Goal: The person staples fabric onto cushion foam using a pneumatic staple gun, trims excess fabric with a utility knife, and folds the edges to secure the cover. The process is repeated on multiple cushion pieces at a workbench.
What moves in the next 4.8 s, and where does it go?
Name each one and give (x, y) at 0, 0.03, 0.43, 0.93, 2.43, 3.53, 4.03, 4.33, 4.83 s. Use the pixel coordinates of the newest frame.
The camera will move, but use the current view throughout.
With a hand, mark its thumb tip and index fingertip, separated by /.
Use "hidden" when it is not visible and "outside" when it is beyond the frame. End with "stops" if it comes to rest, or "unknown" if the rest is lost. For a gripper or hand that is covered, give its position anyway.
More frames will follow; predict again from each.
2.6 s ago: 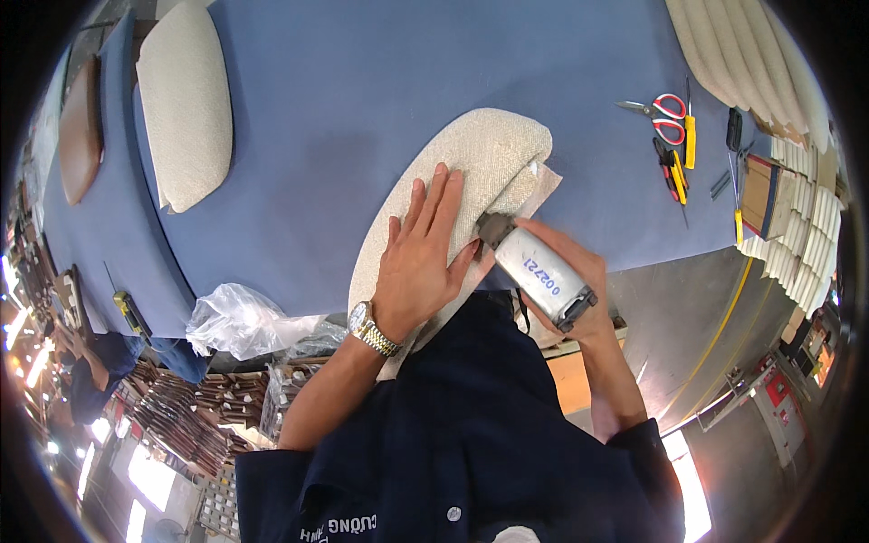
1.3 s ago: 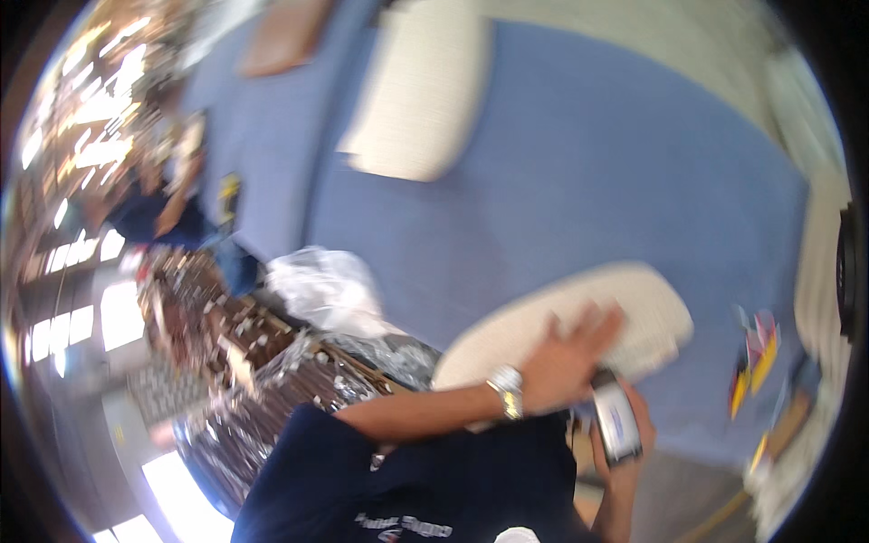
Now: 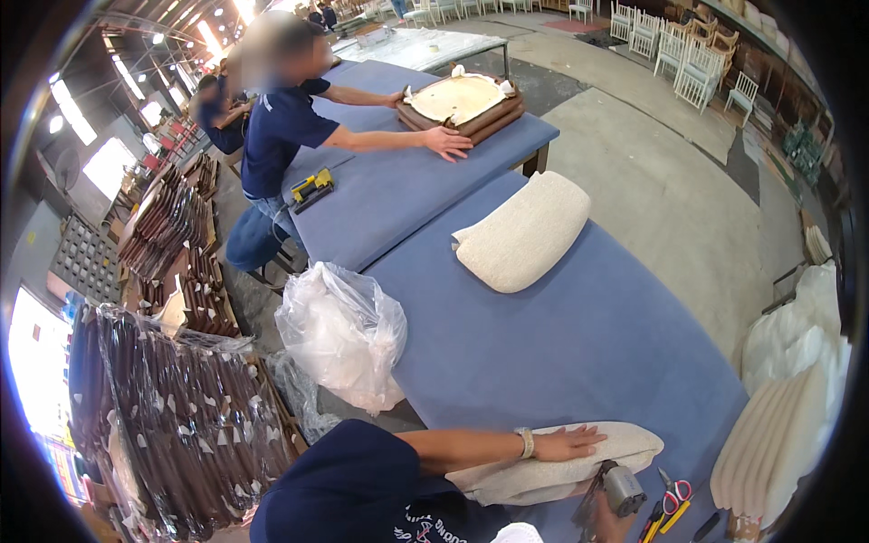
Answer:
silver pneumatic staple gun: (619, 490) (620, 488) (603, 487) (592, 499) (573, 509) (566, 511) stops
curved beige fabric cushion: (554, 462) (555, 460) (550, 457) (573, 460) (570, 460) (565, 458) (564, 455) (547, 457) (552, 459)
left hand: (592, 451)/(602, 434) (594, 458)/(605, 437) (568, 476)/(593, 434) (562, 470)/(585, 430) (551, 479)/(587, 436) (529, 482)/(564, 439) (529, 482)/(562, 439) (528, 484)/(566, 443) (537, 496)/(573, 447)
right hand: (599, 492)/(612, 486) (601, 492)/(613, 486) (586, 492)/(601, 483) (579, 503)/(604, 481) (558, 509)/(584, 486) (553, 510)/(576, 487) (544, 517)/(574, 489) (545, 512)/(561, 497) (541, 512)/(562, 497)

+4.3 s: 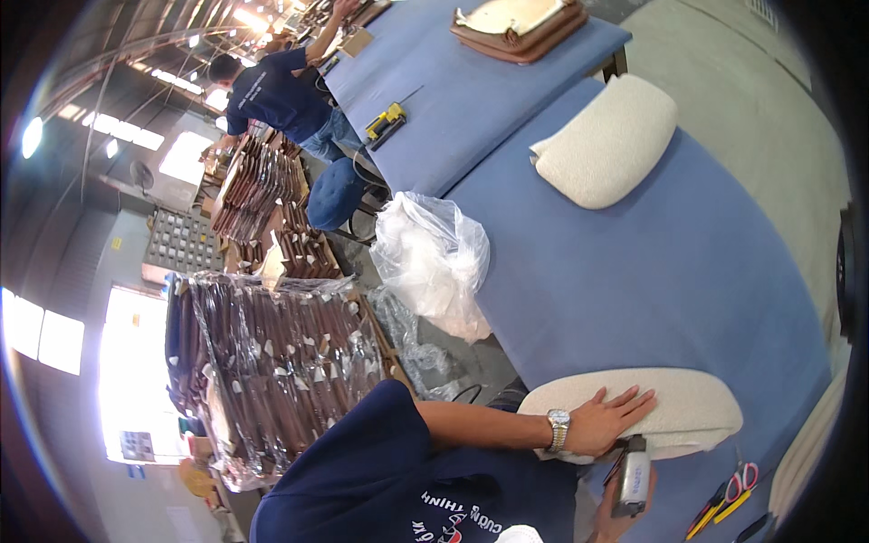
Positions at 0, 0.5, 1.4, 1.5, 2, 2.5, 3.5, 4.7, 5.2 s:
silver pneumatic staple gun: (633, 479) (633, 479) (610, 481) (609, 481) (600, 481) (590, 483) (588, 477) (574, 481) (572, 473)
left hand: (606, 440)/(653, 398) (613, 456)/(660, 404) (592, 434)/(632, 389) (589, 434)/(632, 391) (587, 435)/(632, 390) (590, 437)/(633, 390) (567, 433)/(607, 384) stops
right hand: (616, 476)/(637, 462) (611, 477)/(637, 462) (589, 484)/(630, 456) (590, 483)/(630, 455) (582, 483)/(622, 454) (570, 486)/(612, 456) (570, 478)/(607, 453) (559, 481)/(597, 455) (557, 474)/(595, 448)

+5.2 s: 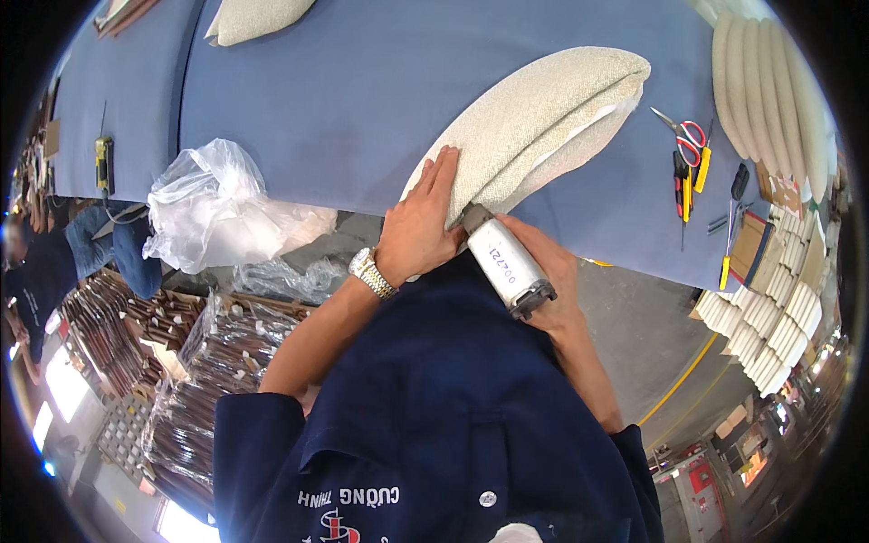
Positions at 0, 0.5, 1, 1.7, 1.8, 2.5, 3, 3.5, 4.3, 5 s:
silver pneumatic staple gun: (506, 261) (509, 272) (508, 257) (498, 261) (489, 261) (466, 254) (484, 256) (486, 264) (484, 280) (477, 266)
curved beige fabric cushion: (520, 140) (517, 147) (514, 145) (517, 139) (528, 132) (521, 137) (515, 140) (508, 145) (500, 156) (495, 152)
left hand: (460, 225)/(452, 145) (471, 229)/(462, 150) (456, 233)/(442, 159) (454, 233)/(440, 161) (447, 230)/(440, 160) (438, 242)/(424, 173) (447, 227)/(426, 161) (441, 230)/(423, 165) (444, 241)/(431, 173) (440, 243)/(416, 176)
right hand: (492, 274)/(504, 216) (494, 281)/(502, 227) (497, 265)/(500, 221) (488, 285)/(497, 231) (485, 288)/(493, 230) (458, 273)/(472, 223) (472, 267)/(480, 224) (474, 282)/(481, 233) (473, 297)/(475, 248) (466, 282)/(468, 241)

